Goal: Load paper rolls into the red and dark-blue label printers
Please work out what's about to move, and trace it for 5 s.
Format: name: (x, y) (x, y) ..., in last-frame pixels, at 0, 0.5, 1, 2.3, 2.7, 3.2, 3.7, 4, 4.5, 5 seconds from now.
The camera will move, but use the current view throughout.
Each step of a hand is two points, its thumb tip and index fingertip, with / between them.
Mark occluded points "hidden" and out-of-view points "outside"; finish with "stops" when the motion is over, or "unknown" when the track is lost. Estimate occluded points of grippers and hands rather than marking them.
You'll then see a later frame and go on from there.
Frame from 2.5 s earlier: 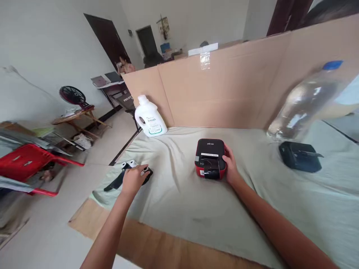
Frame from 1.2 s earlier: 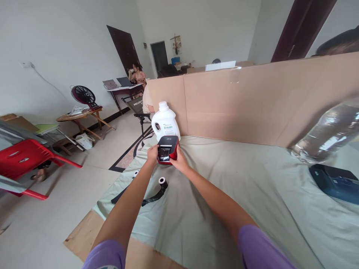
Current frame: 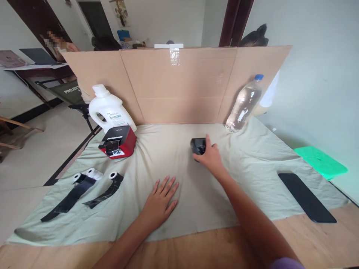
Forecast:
dark-blue label printer: (199, 146) (187, 154) (188, 155) (188, 155) stops
thin black paper roll with loose tail: hidden hidden hidden hidden hidden hidden hidden (188, 148) (164, 144) (39, 216)
left hand: (175, 200)/(180, 184) (174, 202)/(179, 186) (180, 151)/(180, 151) (179, 153)/(180, 153) (180, 153)/(180, 153) (182, 154)/(182, 143) (182, 132)/(180, 142) (188, 150)/(187, 148) (167, 150)/(163, 145) (60, 209)/(46, 224)
right hand: (196, 154)/(209, 135) (183, 161)/(200, 142) (186, 169)/(194, 148) (187, 167)/(195, 148) (187, 168)/(195, 149) (187, 167)/(194, 149) stops

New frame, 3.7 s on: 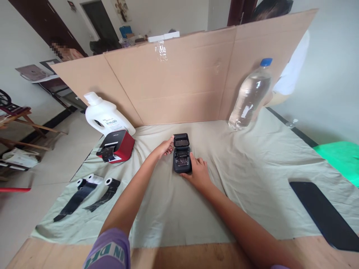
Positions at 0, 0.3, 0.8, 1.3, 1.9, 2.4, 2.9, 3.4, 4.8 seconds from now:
small black paper roll with white core: (111, 183) (111, 183) (111, 183) (111, 183) (111, 183) (110, 183) (110, 183) (163, 166) (180, 164)
thin black paper roll with loose tail: hidden (182, 152) (155, 150) (43, 221) (69, 202) (76, 200) (82, 197) (88, 195) (88, 195)
left hand: (175, 135)/(174, 146) (182, 154)/(181, 152) (157, 157)/(153, 151) (60, 215)/(49, 228) (80, 193)/(77, 199) (111, 186)/(108, 179) (111, 186)/(108, 180) (157, 165)/(157, 160) (182, 164)/(176, 157)
right hand: (182, 172)/(190, 153) (181, 172)/(189, 153) (183, 170)/(190, 153) (182, 170)/(190, 152) (182, 170)/(190, 152) (182, 170)/(190, 152) (182, 171)/(189, 152) (182, 161)/(182, 152) (184, 140)/(182, 133)

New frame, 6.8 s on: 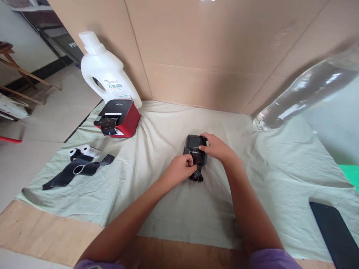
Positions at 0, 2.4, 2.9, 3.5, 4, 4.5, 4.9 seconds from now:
red and black label printer: (119, 118) (119, 118) (117, 120) (200, 160) stops
dark-blue label printer: (195, 149) (281, 148) stops
left hand: (195, 168)/(189, 169) (132, 113)/(131, 107) (101, 120)/(108, 119) (182, 166)/(178, 146) (184, 171)/(179, 151) (180, 171)/(186, 162) (179, 163)/(185, 167)
right hand: (201, 147)/(200, 137) (253, 139)/(253, 128) (113, 137)/(132, 113) (196, 179)/(225, 158) (200, 183)/(228, 160) (202, 182)/(223, 158) (210, 182)/(223, 158)

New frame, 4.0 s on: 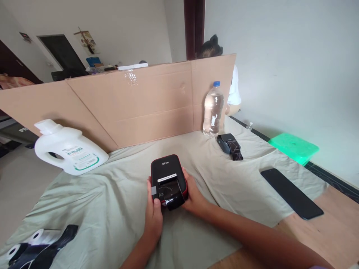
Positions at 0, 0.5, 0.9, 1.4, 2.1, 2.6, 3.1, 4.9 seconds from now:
red and black label printer: (168, 180) (168, 179) (166, 179) (163, 186) (164, 185) (163, 184) (163, 180) (161, 179)
small black paper roll with short tail: hidden hidden hidden hidden hidden hidden (173, 175) (59, 192)
left hand: (155, 197)/(147, 181) (151, 199)/(156, 188) (148, 192)/(156, 193) (149, 193)/(154, 194) (152, 190)/(152, 198) (150, 194)/(156, 190) (150, 194)/(155, 188) (154, 190)/(159, 186)
right hand: (174, 201)/(183, 169) (177, 200)/(182, 169) (180, 196)/(181, 169) (183, 186)/(178, 168) (184, 188)/(181, 169) (175, 177)/(169, 167) (171, 170)/(166, 169) (55, 196)/(59, 187)

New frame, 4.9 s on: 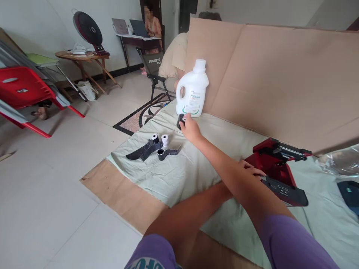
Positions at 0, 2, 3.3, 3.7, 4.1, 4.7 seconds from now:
red and black label printer: (278, 176) (284, 178) (284, 178) (284, 178) (292, 179) (284, 181)
small black paper roll with short tail: (182, 121) (179, 135) stops
thick black label roll with white sides: (165, 140) (242, 167) (265, 168) (270, 173) (270, 177) hidden
white roll spindle: hidden (235, 153) (276, 168) hidden hidden hidden
right hand: (182, 122)/(183, 118) (269, 167)/(272, 159) (281, 172)/(271, 164) (285, 172)/(277, 169) (317, 157)/(303, 159) (296, 182)/(291, 164)

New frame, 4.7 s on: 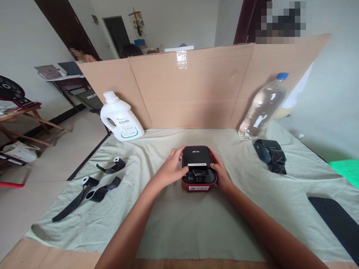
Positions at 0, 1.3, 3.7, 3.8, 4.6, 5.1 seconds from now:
red and black label printer: (198, 168) (198, 168) (130, 144) stops
dark-blue label printer: (268, 152) (268, 152) (268, 152) (268, 152) (260, 151) (191, 159)
left hand: (187, 167)/(188, 149) (191, 164)/(183, 147) (112, 169)/(118, 162) (116, 166)/(119, 157) (187, 199)/(192, 183) (187, 201)/(191, 184)

